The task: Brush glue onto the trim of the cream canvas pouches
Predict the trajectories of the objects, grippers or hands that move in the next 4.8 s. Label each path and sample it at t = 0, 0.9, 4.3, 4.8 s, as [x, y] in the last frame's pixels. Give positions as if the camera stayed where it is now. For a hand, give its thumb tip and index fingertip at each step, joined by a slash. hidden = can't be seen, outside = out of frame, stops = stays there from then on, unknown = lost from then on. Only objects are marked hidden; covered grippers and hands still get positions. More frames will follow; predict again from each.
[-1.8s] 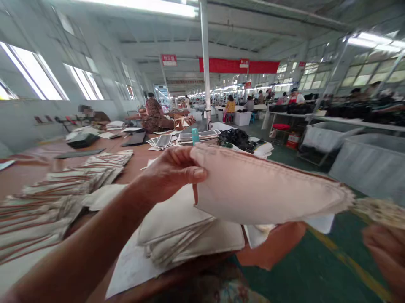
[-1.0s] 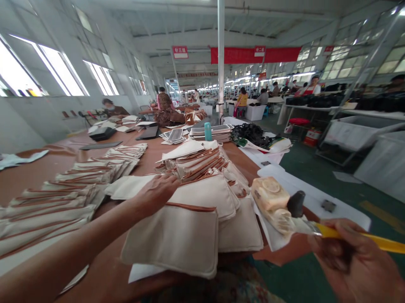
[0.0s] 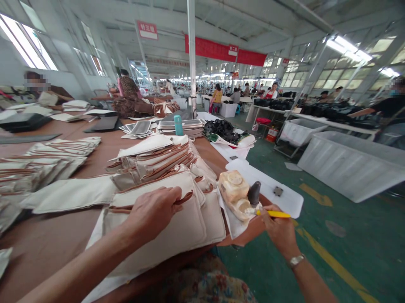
yellow-handled glue brush: [267, 214] [255, 215] hidden hidden
cream canvas pouch with brown trim: [155, 234] [161, 247] [61, 209] [61, 209]
cream canvas pouch with brown trim: [166, 183] [166, 183] [154, 207] [164, 218]
left hand: [177, 205]/[173, 205] [187, 227]/[191, 224] [164, 179]/[165, 176] [183, 185]/[184, 184]
right hand: [263, 207]/[263, 211] [253, 208]/[252, 213] unknown

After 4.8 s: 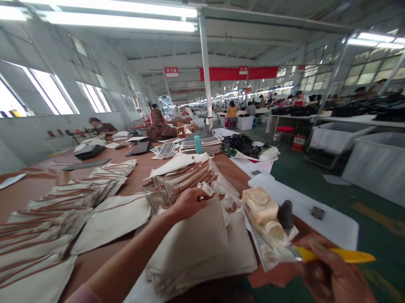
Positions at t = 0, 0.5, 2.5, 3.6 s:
yellow-handled glue brush: hidden [287, 239] [320, 252] [269, 221]
cream canvas pouch with brown trim: [193, 236] outside [193, 256] hidden
left hand: [208, 204]/[209, 202] [237, 258]/[237, 266] [200, 208]/[195, 212] unknown

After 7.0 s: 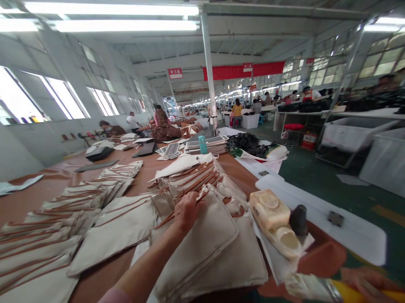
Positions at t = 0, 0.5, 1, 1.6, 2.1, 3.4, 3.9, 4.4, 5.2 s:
yellow-handled glue brush: hidden hidden [333, 287] [262, 230] [286, 234] hidden [332, 279] [313, 265] [268, 246]
cream canvas pouch with brown trim: [196, 240] [192, 256] [193, 260] outside outside [189, 260] [191, 262] [190, 278] outside
left hand: [202, 203]/[199, 197] [200, 237]/[186, 211] [212, 214]/[211, 216] [226, 263]/[228, 272] [233, 277]/[231, 283] [186, 181]/[189, 209] [211, 221]/[208, 217] [211, 245]/[211, 242] [224, 288]/[228, 285]

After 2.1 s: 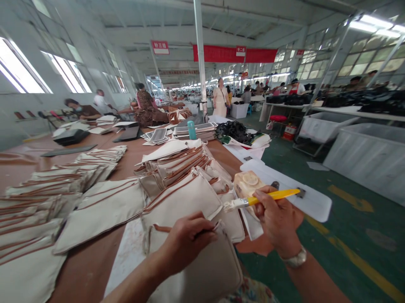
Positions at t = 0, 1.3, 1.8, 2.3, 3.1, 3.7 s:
yellow-handled glue brush: [259, 199] hidden [287, 224] [276, 217] [245, 208] [258, 233]
cream canvas pouch with brown trim: [196, 268] [176, 224] [177, 230] [177, 237] [178, 274] [177, 226]
left hand: [215, 234]/[214, 239] [175, 158]/[178, 186] [197, 197]/[195, 195] [197, 215]/[197, 213] [208, 240]/[211, 240] [213, 258]/[206, 270]

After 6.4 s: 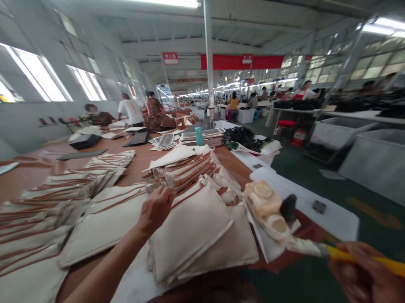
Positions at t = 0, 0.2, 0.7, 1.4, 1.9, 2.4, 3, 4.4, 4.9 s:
yellow-handled glue brush: [339, 254] [337, 239] [312, 234] [307, 225] [304, 224] [310, 236] [319, 237] [296, 262] hidden
cream canvas pouch with brown trim: [190, 229] [192, 231] [190, 229] [191, 234] [189, 238] [190, 243] [205, 262] [192, 260] [245, 267]
left hand: [173, 195]/[172, 194] [201, 193]/[200, 194] [199, 195]/[196, 197] [195, 200]/[190, 202] [202, 199]/[195, 204] [207, 199]/[205, 205] [223, 232]/[226, 236] [239, 270]/[234, 272] [189, 133]/[216, 185]
right hand: [347, 240]/[346, 252] [334, 230]/[330, 236] [309, 229]/[308, 233] [302, 221]/[301, 227] [295, 218]/[294, 224] [309, 233]/[308, 235] [315, 231]/[310, 234] [291, 246]/[293, 255] unknown

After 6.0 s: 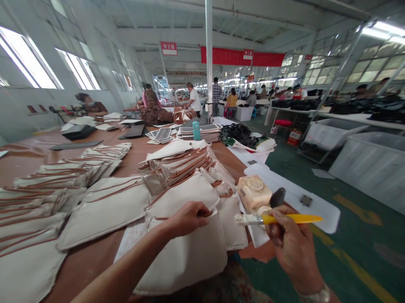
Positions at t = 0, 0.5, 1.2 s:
yellow-handled glue brush: [275, 219] [257, 215] [272, 221]
cream canvas pouch with brown trim: [184, 252] [189, 263] [177, 261]
left hand: [207, 222]/[209, 221] [208, 241]/[212, 240] [207, 255]/[217, 261]
right hand: [275, 210]/[275, 219] [253, 208]/[253, 215] [262, 215]/[263, 224]

